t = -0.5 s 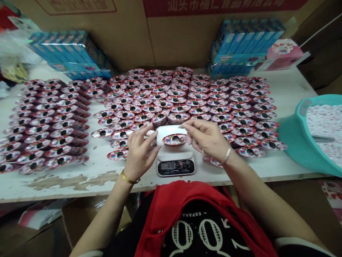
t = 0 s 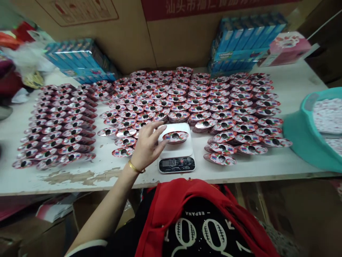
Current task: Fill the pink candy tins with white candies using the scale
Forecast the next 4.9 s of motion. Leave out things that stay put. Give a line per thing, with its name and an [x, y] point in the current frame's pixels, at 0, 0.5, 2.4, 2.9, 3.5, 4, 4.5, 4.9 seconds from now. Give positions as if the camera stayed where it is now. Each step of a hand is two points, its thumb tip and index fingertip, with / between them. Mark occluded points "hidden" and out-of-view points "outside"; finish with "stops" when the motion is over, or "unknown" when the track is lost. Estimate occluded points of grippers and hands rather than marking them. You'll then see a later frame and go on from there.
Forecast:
pink oval candy tin: hidden hidden [161, 132] [172, 138] stops
handful of white candies: hidden hidden hidden outside [227, 113] [181, 133] [176, 134] [214, 130]
left hand: [167, 140]/[168, 126] [177, 146]/[174, 124] [156, 134]/[157, 128] [164, 141]/[163, 126] [146, 154]/[146, 146] [145, 156]/[146, 149] [145, 155]/[146, 148] [147, 151]/[148, 146]

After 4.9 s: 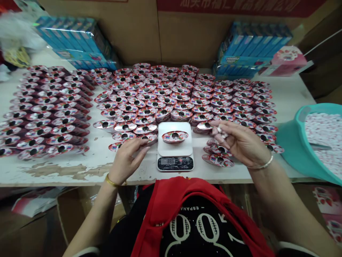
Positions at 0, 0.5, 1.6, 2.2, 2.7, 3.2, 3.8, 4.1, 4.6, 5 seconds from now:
pink oval candy tin: [175, 136] [175, 137] [165, 134] [79, 97] [92, 89] [92, 75] hidden hidden hidden hidden
handful of white candies: [221, 132] [215, 154] [174, 151] [175, 151] [182, 149] [179, 148] [200, 154] [205, 155] [196, 138] [194, 135]
left hand: [148, 148]/[150, 142] [178, 145]/[176, 130] [162, 144]/[170, 138] [86, 100]/[76, 89] [102, 87]/[100, 84] [95, 77]/[94, 77] [176, 139]/[180, 129] [155, 136]/[156, 126] [135, 144]/[137, 139] [138, 145]/[140, 142]
right hand: [217, 126]/[212, 123] [211, 145]/[207, 147] [175, 143]/[168, 142] [174, 145]/[171, 144] [180, 144]/[179, 141] [178, 141]/[176, 140] [199, 147]/[194, 149] [201, 152]/[197, 150] [187, 136]/[186, 137] [178, 134]/[174, 136]

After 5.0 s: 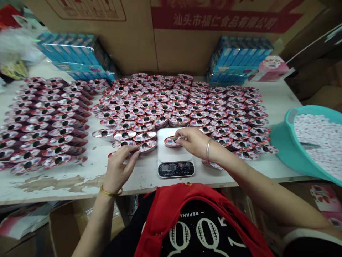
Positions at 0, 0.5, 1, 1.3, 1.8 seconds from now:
handful of white candies: [194, 140] [192, 137] [190, 134] [196, 138] hidden
left hand: [139, 153]/[140, 149] [140, 153]/[141, 149] [137, 152]/[138, 147] [139, 152]/[141, 148] [158, 149]/[160, 144]
right hand: [178, 140]/[174, 142] [177, 141]/[174, 140] [187, 129]/[186, 131] [195, 136]/[195, 134] [192, 124]/[189, 125]

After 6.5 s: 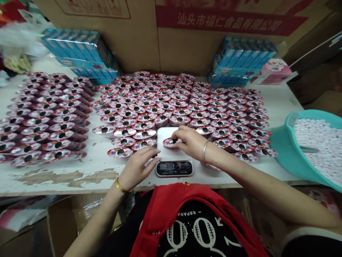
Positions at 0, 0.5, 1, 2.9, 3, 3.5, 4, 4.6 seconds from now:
pink oval candy tin: [174, 142] [174, 142] [174, 142] [42, 162] [34, 166] [28, 159] stops
pink oval candy tin: [58, 155] [58, 155] [58, 155] [58, 155] [58, 155] [173, 143] stops
left hand: [159, 159]/[162, 153] [155, 156]/[157, 152] [163, 153]/[168, 142] [61, 169]/[60, 165] [60, 168]/[61, 166] [175, 147]/[176, 133] [142, 172]/[143, 166] [141, 174]/[141, 168]
right hand: [173, 144]/[172, 142] [197, 126]/[194, 125] [202, 138]/[200, 139] unknown

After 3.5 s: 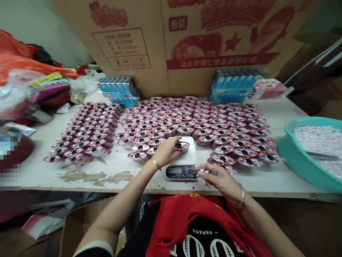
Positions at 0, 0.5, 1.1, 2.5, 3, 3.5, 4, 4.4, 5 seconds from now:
handful of white candies: hidden hidden hidden hidden hidden [281, 131] [227, 134] [188, 136] [210, 149]
left hand: [181, 150]/[182, 138] [154, 172]/[155, 167] [153, 175]/[153, 171] [183, 153]/[180, 136] [159, 168]/[157, 156] [158, 172]/[154, 162] [156, 173]/[154, 164] [157, 173]/[155, 165] [172, 158]/[171, 145]
right hand: [198, 171]/[195, 169] [200, 178]/[197, 175] [181, 144]/[178, 146] unknown

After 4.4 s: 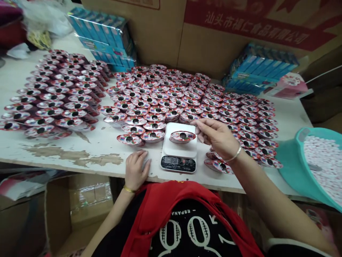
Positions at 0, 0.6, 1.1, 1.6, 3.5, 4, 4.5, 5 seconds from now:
pink oval candy tin: [182, 136] [182, 136] [105, 121] [84, 122] [115, 126] stops
handful of white candies: [199, 129] [221, 149] [218, 152] [201, 156] hidden hidden hidden hidden
left hand: [149, 160]/[148, 152] [172, 150]/[174, 136] [110, 129]/[112, 112] [89, 129]/[90, 121] [138, 140]/[138, 129] [143, 144]/[144, 137] [147, 146]/[147, 141] [151, 154]/[153, 149]
right hand: [196, 123]/[191, 125] [224, 144]/[221, 138] [220, 148]/[216, 140] [201, 152]/[197, 145] unknown

